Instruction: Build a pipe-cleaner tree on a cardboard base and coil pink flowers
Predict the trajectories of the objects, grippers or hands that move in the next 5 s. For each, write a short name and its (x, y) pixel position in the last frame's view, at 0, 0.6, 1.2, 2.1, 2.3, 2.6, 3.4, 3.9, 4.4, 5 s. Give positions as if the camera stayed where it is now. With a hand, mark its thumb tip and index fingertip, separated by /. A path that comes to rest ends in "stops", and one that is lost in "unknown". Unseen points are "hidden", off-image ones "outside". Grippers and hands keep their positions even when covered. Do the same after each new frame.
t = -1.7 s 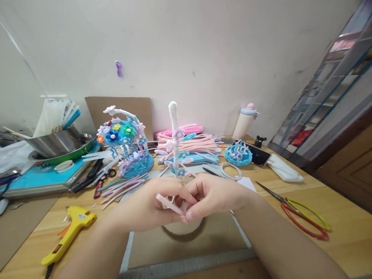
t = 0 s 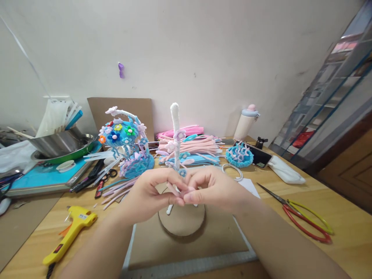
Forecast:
pale pink pipe cleaner: (182, 193) (183, 182) (184, 175) (185, 205) (184, 206) (187, 222) (186, 211) (186, 215) (186, 223) (186, 223)
left hand: (188, 201)/(191, 192) (185, 188)/(186, 180) (185, 185)/(187, 171) (189, 208)/(192, 203) (186, 209)/(186, 203) (194, 221)/(196, 215) (188, 214)/(188, 208) (191, 217)/(190, 210) (196, 223)/(196, 216) (197, 223)/(196, 217)
right hand: (185, 198)/(187, 205) (188, 174)/(183, 188) (186, 172)/(187, 181) (189, 197)/(189, 208) (193, 190)/(187, 207) (188, 218)/(188, 222) (192, 202)/(191, 215) (188, 210)/(192, 218) (186, 218)/(189, 226) (186, 218)/(194, 223)

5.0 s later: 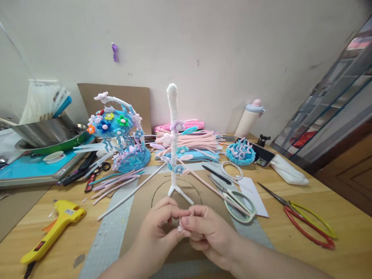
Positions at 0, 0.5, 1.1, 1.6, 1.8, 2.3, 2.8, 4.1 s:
pale pink pipe cleaner: (180, 226) (179, 217) (186, 208) (185, 215) (188, 219) (189, 260) (186, 248) (182, 211)
left hand: (192, 227)/(192, 219) (186, 220)/(186, 210) (183, 217)/(183, 221) (182, 214)/(178, 216) (182, 220)/(179, 223) (187, 256)/(183, 240) (187, 238)/(180, 248) (185, 212)/(179, 216)
right hand: (181, 221)/(189, 225) (181, 213)/(182, 221) (186, 208)/(187, 217) (183, 214)/(184, 221) (185, 222)/(185, 226) (194, 260)/(179, 248) (197, 243)/(176, 232) (182, 210)/(183, 220)

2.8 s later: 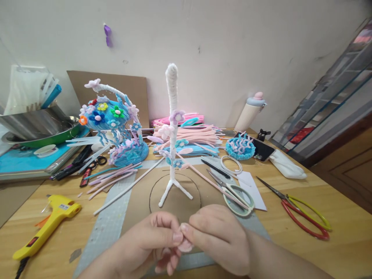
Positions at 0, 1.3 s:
pale pink pipe cleaner: (185, 244) (181, 206)
left hand: (186, 234)/(179, 244) (183, 207)/(178, 211)
right hand: (196, 239)/(174, 229) (181, 205)/(182, 215)

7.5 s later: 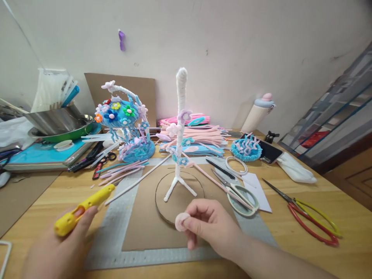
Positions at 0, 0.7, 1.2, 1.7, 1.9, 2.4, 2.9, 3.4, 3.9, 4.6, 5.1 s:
pale pink pipe cleaner: (183, 222) (189, 205) (185, 201) (183, 205) (184, 206) (182, 202) (184, 204) stops
right hand: (181, 221)/(185, 228) (190, 204)/(188, 211) (187, 202)/(187, 209) (189, 206)/(191, 208) (190, 207)/(192, 210) (189, 200)/(192, 203) (189, 202)/(192, 203) (191, 206)/(189, 208) (188, 204)/(191, 205) (187, 204)/(185, 207) (186, 204)/(186, 206)

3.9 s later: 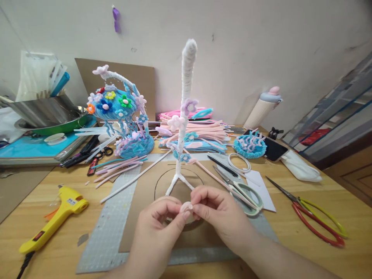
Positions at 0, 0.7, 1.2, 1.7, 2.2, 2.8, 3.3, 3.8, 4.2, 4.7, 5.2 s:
left hand: (191, 209)/(190, 218) (192, 210)/(192, 221) (192, 211)/(193, 222) (193, 212)/(193, 222) (192, 207)/(186, 219) (178, 207)/(185, 206) (179, 209)/(188, 211) (177, 206)/(186, 209) (180, 209)/(189, 209) (179, 210)/(187, 217) (180, 209)/(186, 219)
right hand: (192, 206)/(194, 207) (189, 206)/(187, 208) (188, 206)/(188, 207) (185, 206)/(189, 208) (185, 205)/(187, 206) (192, 206)/(192, 207) (193, 209)/(191, 211) (194, 207)/(192, 210) (197, 210)/(193, 212) stops

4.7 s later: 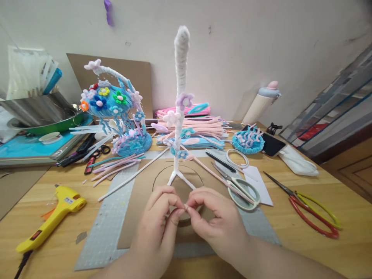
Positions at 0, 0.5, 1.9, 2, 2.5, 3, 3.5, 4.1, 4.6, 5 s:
pale pink pipe cleaner: (186, 207) (185, 206) (193, 191) (194, 190) (194, 189) (193, 190) (193, 190) (192, 197) (186, 203) (187, 210)
left hand: (176, 207)/(183, 213) (177, 205)/(182, 215) (175, 189)/(180, 191) (175, 190)/(180, 192) (177, 193)/(178, 204) (172, 190)/(168, 213) (183, 204)/(175, 231) (188, 218)/(185, 225) (188, 205)/(186, 208) (187, 216)/(187, 211)
right hand: (193, 209)/(189, 212) (191, 207)/(189, 210) (192, 187)/(193, 190) (193, 186)/(194, 189) (193, 185)/(195, 189) (191, 186)/(194, 190) (193, 186)/(194, 190) (193, 192)/(193, 196) (188, 202)/(191, 205) (195, 211)/(191, 214)

